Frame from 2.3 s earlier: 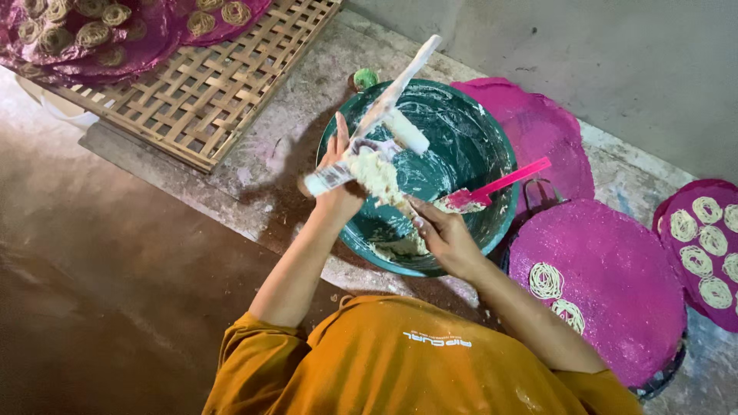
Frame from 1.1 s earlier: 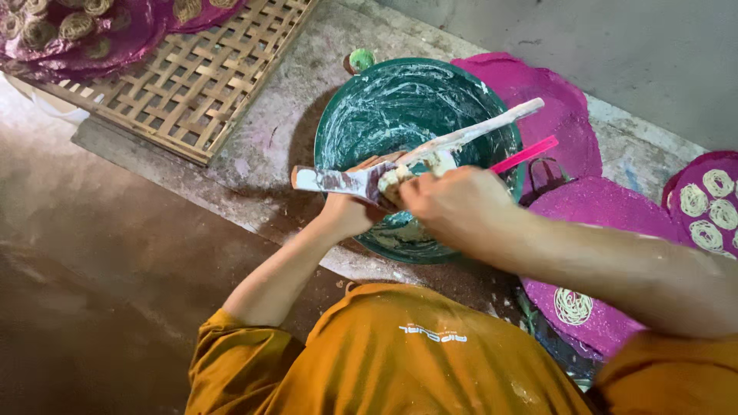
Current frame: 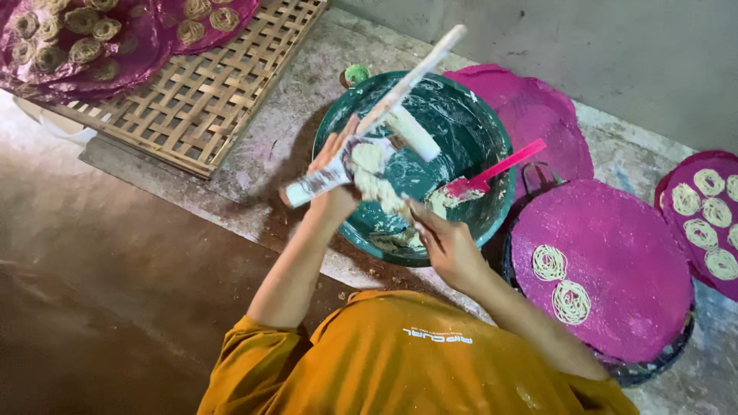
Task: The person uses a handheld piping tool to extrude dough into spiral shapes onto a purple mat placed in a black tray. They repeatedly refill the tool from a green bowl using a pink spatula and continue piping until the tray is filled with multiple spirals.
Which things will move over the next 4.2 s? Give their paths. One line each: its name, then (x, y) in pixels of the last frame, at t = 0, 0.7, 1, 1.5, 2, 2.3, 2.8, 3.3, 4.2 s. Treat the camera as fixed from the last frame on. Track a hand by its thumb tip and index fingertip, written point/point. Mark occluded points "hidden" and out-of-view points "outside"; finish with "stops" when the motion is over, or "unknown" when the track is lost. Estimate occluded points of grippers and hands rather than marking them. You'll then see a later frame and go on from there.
wooden dough press: (363, 156) (352, 128) (525, 247) (576, 345) (725, 362) outside (637, 327) (652, 306) (639, 284)
metal spoon: (394, 203) (425, 228) (442, 233) (473, 243) stops
black tray lined with a purple mat: (602, 277) (602, 277) (602, 277) (602, 277) (602, 277) (584, 277) (629, 296) stops
left hand: (375, 168)/(362, 116) (371, 156)/(364, 131) (463, 274)/(476, 263) (570, 352)/(576, 335) (601, 261)/(615, 225) (525, 229)/(521, 207) (551, 289)/(546, 250) (599, 220)/(626, 217) (589, 198)/(609, 204)
right hand: (424, 229)/(411, 198) (450, 226)/(443, 212) (619, 234)/(623, 160) (626, 390)/(652, 345) outside/(663, 371) outside/(685, 370) (699, 395)/(628, 370) (696, 355)/(640, 372) (669, 331)/(653, 360)

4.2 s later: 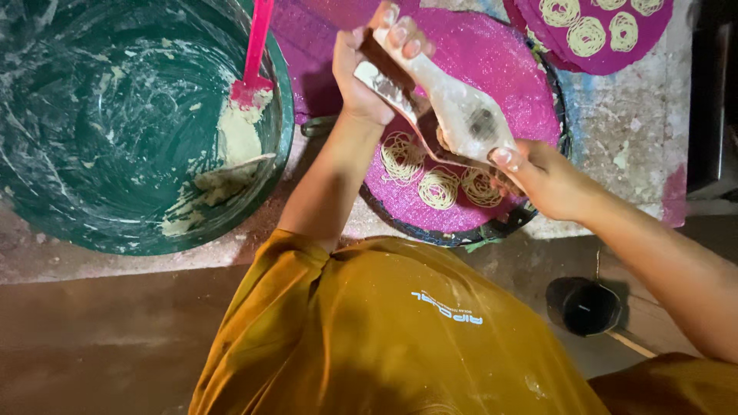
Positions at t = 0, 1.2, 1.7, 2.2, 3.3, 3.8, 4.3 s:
wooden dough press: (455, 115) (440, 66) (421, 43) (431, 38) (477, 114) (478, 111) (501, 105)
left hand: (358, 27)/(384, 25) outside outside outside (388, 4)/(416, 39) outside/(416, 32) (444, 48)/(471, 79)
right hand: (500, 153)/(498, 184) (495, 82)/(481, 129) (474, 62)/(468, 101) (483, 56)/(474, 96) (518, 143)/(511, 170) (522, 135)/(514, 163) (540, 134)/(538, 159)

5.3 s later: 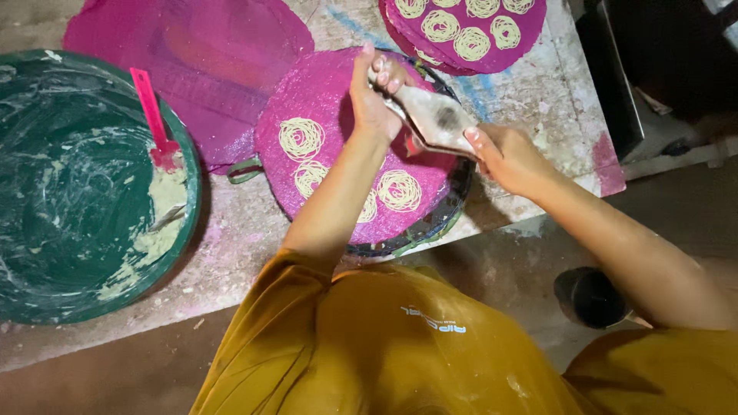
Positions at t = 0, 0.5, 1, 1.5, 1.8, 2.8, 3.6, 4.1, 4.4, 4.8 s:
wooden dough press: (436, 120) (445, 122) (467, 110) (506, 112) (535, 152) (390, 202) (92, 351) outside (37, 247) (56, 249)
metal spoon: (167, 218) (167, 218) (167, 218) (167, 218) (167, 218) (167, 218) (167, 218) (167, 218) (158, 207) (171, 180)
left hand: (368, 45)/(376, 72) (377, 53)/(381, 76) (419, 93)/(429, 118) (417, 136)/(420, 113) (419, 190)/(426, 178) (413, 212)/(425, 190) (39, 337)/(80, 321) (78, 281)/(83, 266) (64, 242)/(40, 233) (68, 241)/(22, 232)
right hand: (474, 130)/(480, 155) (484, 128)/(486, 147) (509, 125)/(512, 149) (537, 146)/(515, 165) (552, 198)/(516, 196) (450, 238)/(455, 196) (216, 324)/(216, 290) outside (181, 197)/(183, 190) (197, 163)/(200, 158)

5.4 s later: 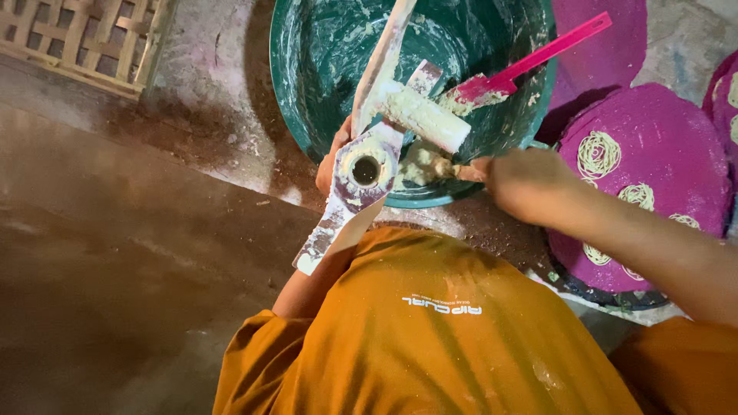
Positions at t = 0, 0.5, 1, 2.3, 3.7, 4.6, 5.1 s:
wooden dough press: (369, 150) (343, 126) (411, 146) (347, 102) (630, 206) (716, 280) outside
metal spoon: (444, 169) (443, 195) hidden (439, 140) (481, 162) stops
black tray lined with a purple mat: (640, 194) (640, 194) (640, 194) (640, 194) (640, 194) (640, 194) (620, 210)
left hand: (382, 146)/(356, 113) (371, 116)/(337, 78) (428, 163)/(436, 127) (378, 117)/(362, 77) (520, 238)/(550, 202) (670, 219)/(698, 182) (544, 168)/(535, 144)
right hand: (488, 188)/(466, 180) (482, 208)/(465, 196) (471, 182)/(466, 171) (548, 163)/(520, 134) outside (694, 369)/(652, 298) (691, 350)/(677, 303)

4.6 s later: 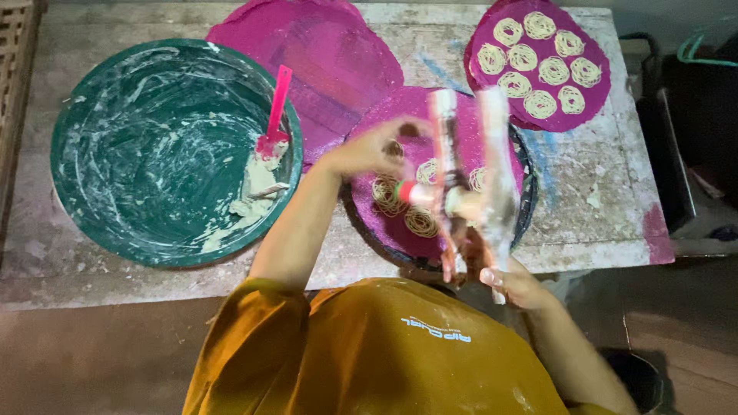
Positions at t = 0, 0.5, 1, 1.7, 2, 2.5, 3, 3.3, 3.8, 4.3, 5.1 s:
wooden dough press: (470, 196) (508, 189) (433, 199) (401, 167) (390, 154) (406, 149) (442, 133) (431, 153) (430, 132) (431, 121) (451, 106)
left hand: (415, 168)/(425, 133) (357, 174)/(348, 160) (334, 170)/(350, 145) (313, 115)/(331, 118) (305, 104)/(322, 107) (338, 111)/(367, 121) (363, 181)/(366, 154) (336, 86)/(373, 87) (347, 77)/(367, 90) (349, 69)/(370, 76) (380, 109)/(381, 91)
right hand: (485, 276)/(455, 234) (497, 262)/(483, 230) (481, 232)/(443, 240) (444, 184)/(453, 218) (433, 176)/(445, 208) (439, 167)/(446, 188) (472, 157)/(461, 176) (478, 162)/(470, 199) (464, 145)/(472, 172) (466, 138)/(475, 162) (475, 129)/(469, 156)

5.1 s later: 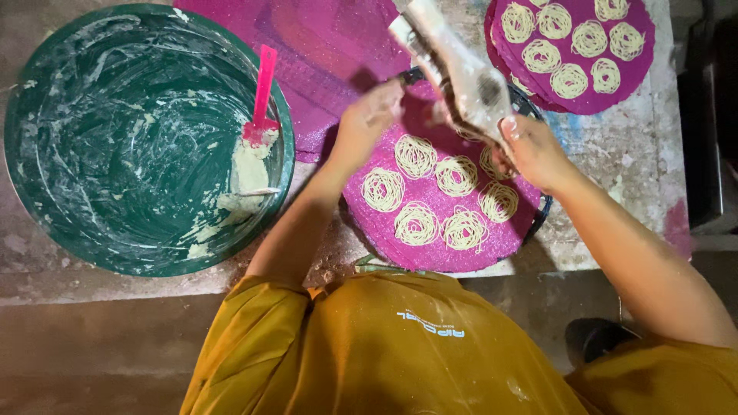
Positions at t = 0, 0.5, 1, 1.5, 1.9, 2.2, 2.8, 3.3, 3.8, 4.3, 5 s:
wooden dough press: (473, 90) (399, 87) (409, 81) (423, 56) (458, 28) (385, 95) (216, 375) (128, 186) (139, 215) (144, 216) (148, 174)
metal spoon: (256, 193) (256, 193) (256, 193) (256, 193) (256, 193) (256, 193) (256, 193) (247, 157) (239, 131) (268, 174) (149, 149)
left hand: (390, 94)/(392, 69) (297, 13)/(329, 31) (311, 12)/(334, 27) (352, 26)/(397, 60) (388, 99)/(373, 53) (388, 154)/(383, 120) (135, 375)/(187, 329) (140, 249)/(175, 233) (152, 196)/(131, 181) (152, 186)/(112, 170) (173, 179)/(128, 139)
right hand: (500, 120)/(489, 149) (440, 100)/(444, 115) (447, 89)/(452, 108) (459, 76)/(463, 101) (483, 59)/(479, 84) (440, 168)/(440, 111) (313, 339)/(330, 302) (146, 105)/(103, 95) (273, 126)/(273, 123) (294, 177)/(296, 172) (210, 134)/(212, 127)

